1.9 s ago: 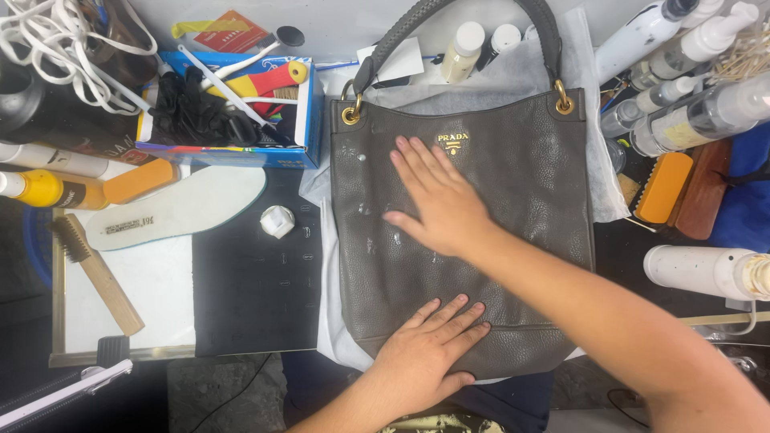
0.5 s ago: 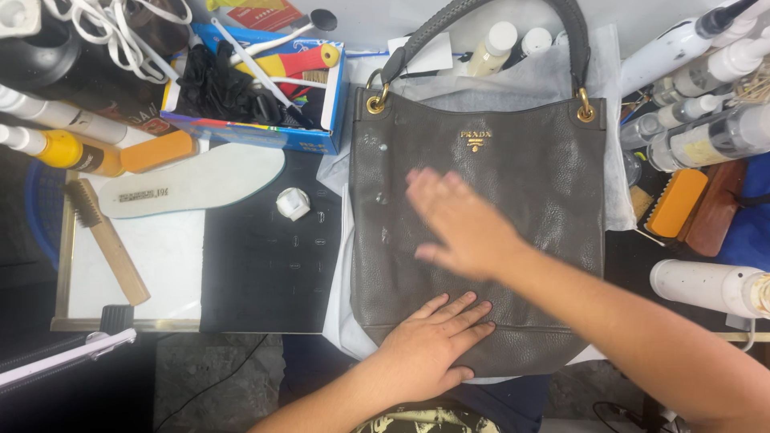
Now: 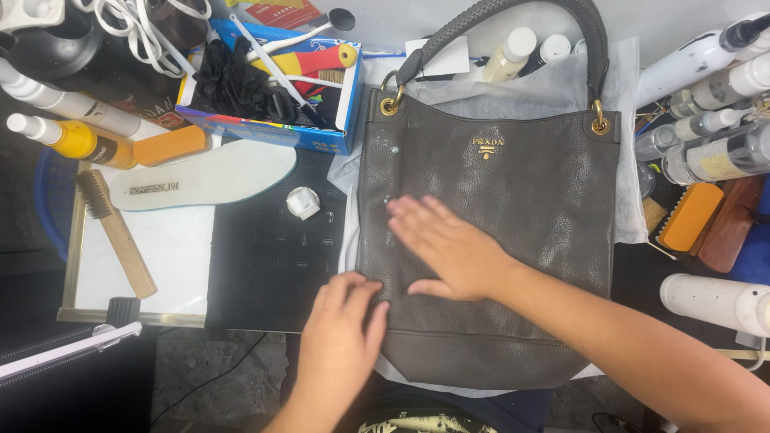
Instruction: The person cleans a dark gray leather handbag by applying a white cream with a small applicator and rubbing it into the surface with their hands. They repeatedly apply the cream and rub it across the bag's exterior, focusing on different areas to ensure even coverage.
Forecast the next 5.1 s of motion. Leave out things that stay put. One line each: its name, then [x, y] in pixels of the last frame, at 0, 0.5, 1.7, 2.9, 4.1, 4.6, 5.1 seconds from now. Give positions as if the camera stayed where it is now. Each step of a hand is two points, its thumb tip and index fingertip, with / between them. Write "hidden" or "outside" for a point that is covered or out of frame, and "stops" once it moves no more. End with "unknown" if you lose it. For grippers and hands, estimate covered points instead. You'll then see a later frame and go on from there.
left hand: [384, 309]/[374, 288] [381, 295]/[369, 283] [382, 299]/[369, 285] [384, 301]/[371, 287] [372, 298]/[342, 274] [374, 297]/[352, 255] [377, 296]/[356, 255]
right hand: [408, 291]/[395, 217] [395, 310]/[369, 243] [355, 200]/[369, 132] [375, 145]/[390, 88] [398, 331]/[366, 271] [442, 333]/[409, 277] [408, 238]/[436, 173]

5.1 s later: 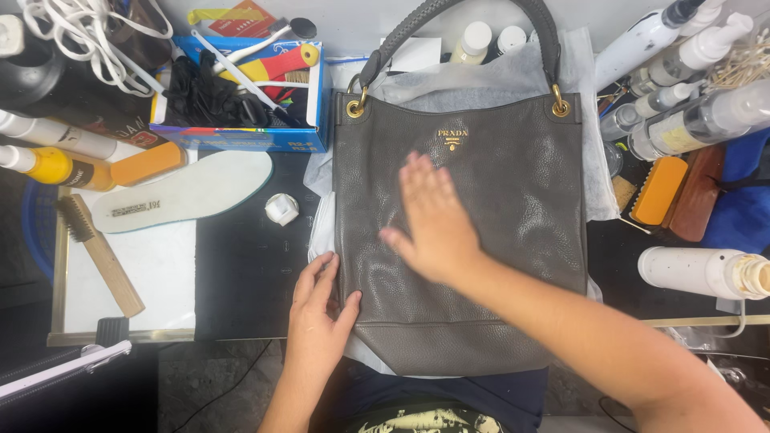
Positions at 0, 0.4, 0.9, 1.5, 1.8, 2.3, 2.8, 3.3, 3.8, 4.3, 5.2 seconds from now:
right hand: [385, 236]/[406, 170] [488, 260]/[507, 197] [411, 274]/[426, 203] [373, 200]/[418, 141] [381, 269]/[388, 198] [346, 212]/[379, 148] [374, 171]/[420, 114] [411, 202]/[455, 145] [343, 206]/[381, 142] [362, 166]/[412, 110] [473, 204]/[518, 145]

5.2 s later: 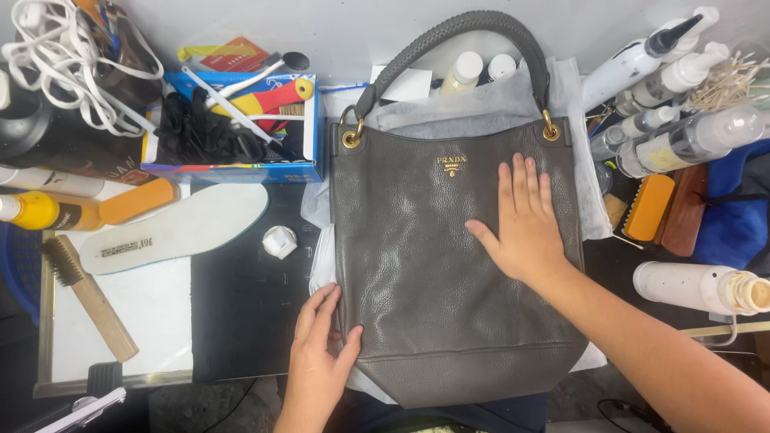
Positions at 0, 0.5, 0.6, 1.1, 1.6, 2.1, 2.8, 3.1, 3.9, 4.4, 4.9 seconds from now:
left hand: [358, 328]/[337, 286] [357, 328]/[336, 285] [358, 329]/[336, 286] [356, 325]/[333, 284] [358, 323]/[338, 282] [351, 330]/[331, 285] [342, 328]/[330, 288] [350, 336]/[331, 288] [352, 336]/[329, 286] [351, 335]/[324, 286] [352, 338]/[298, 283]
right hand: [468, 224]/[509, 165] [491, 253]/[530, 193] [494, 281]/[532, 220] [479, 265]/[515, 200] [404, 354]/[384, 270] [350, 294]/[342, 213] [398, 326]/[363, 261] [401, 368]/[359, 298] [328, 288]/[326, 197] [324, 254]/[352, 178] [302, 213]/[353, 152]

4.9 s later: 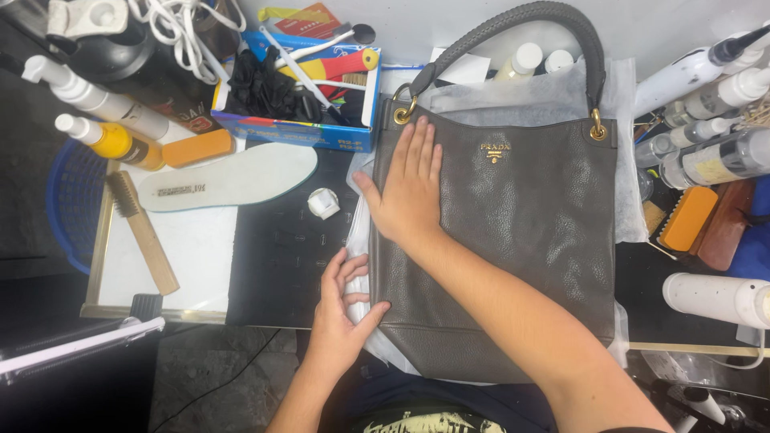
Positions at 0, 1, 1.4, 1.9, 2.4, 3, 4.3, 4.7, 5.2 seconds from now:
left hand: [387, 307]/[342, 249] [384, 306]/[327, 245] [386, 310]/[335, 249] [388, 310]/[345, 250] [384, 308]/[351, 257] [388, 306]/[359, 253] [540, 286]/[547, 218] [635, 178]/[581, 115] [525, 202]/[514, 136]
right hand: [353, 183]/[408, 130] [345, 196]/[395, 139] [379, 167]/[427, 109] [456, 216]/[486, 151] [495, 269]/[513, 205] [453, 304]/[471, 234] [650, 296]/[644, 273] [656, 300]/[646, 278] [633, 293]/[636, 273]

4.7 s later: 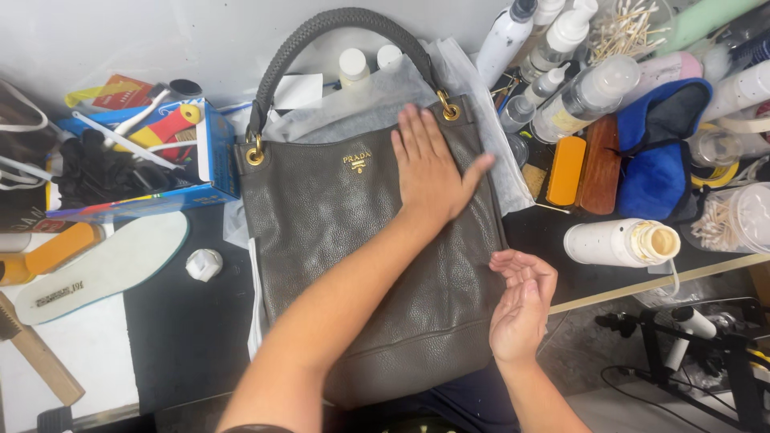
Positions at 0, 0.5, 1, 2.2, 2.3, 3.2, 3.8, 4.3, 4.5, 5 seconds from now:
small round cream cap: [203, 265] [203, 265] [203, 265] [203, 265] [203, 265] [210, 269] [252, 247] stops
small white sponge applicator: [202, 265] [202, 265] [202, 265] [202, 265] [202, 265] [209, 266] [280, 216] [389, 138] [388, 136] [327, 150]
left hand: [493, 160]/[427, 112] [391, 215]/[363, 154] [376, 260]/[360, 203] [253, 245]/[239, 216] [249, 248]/[237, 219] [205, 288]/[138, 268] [242, 273]/[180, 247] [248, 264]/[192, 247] stops
right hand: [531, 279]/[519, 258] [512, 277]/[510, 255] [380, 251]/[377, 194] [314, 281]/[312, 209] [318, 271]/[311, 203] [201, 290]/[166, 281] [261, 234]/[252, 207] [377, 156]/[366, 135] [377, 149]/[363, 131] [319, 159]/[302, 148]

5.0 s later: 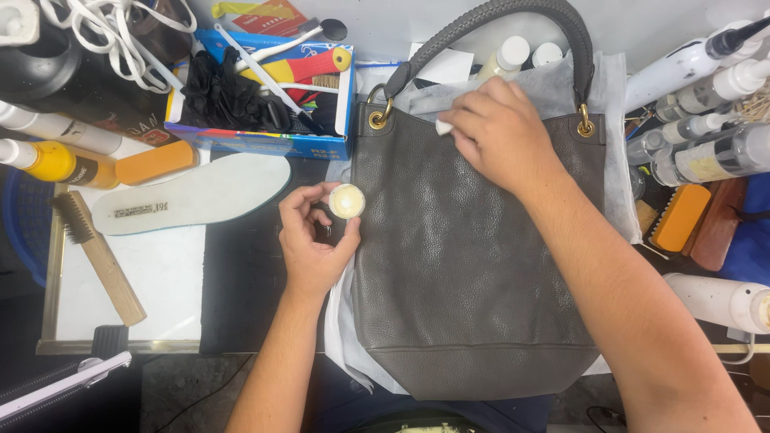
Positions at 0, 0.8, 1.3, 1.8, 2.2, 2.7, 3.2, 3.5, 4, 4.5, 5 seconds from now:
small round cream cap: [346, 201] [349, 196] [342, 196] [359, 210] [258, 234] stops
small white sponge applicator: [444, 125] [456, 111] [515, 132] [360, 213] [253, 232] [253, 239] stops
left hand: [358, 216]/[318, 186] [354, 216]/[314, 184] [353, 214]/[313, 183] [376, 235]/[333, 194] [272, 249]/[222, 229] [262, 266]/[223, 239] [491, 205]/[487, 140] [468, 190]/[429, 128] [491, 204]/[443, 135] [479, 191]/[434, 121] [466, 299]/[420, 229]
right hand: [458, 133]/[447, 117] [464, 121]/[460, 108] [527, 134]/[528, 120] [371, 238]/[367, 219] [455, 165]/[495, 126] [415, 182]/[443, 140] [510, 190]/[518, 145] [488, 178]/[490, 130] [489, 172]/[501, 126] [497, 184]/[507, 135] [427, 186]/[436, 135]

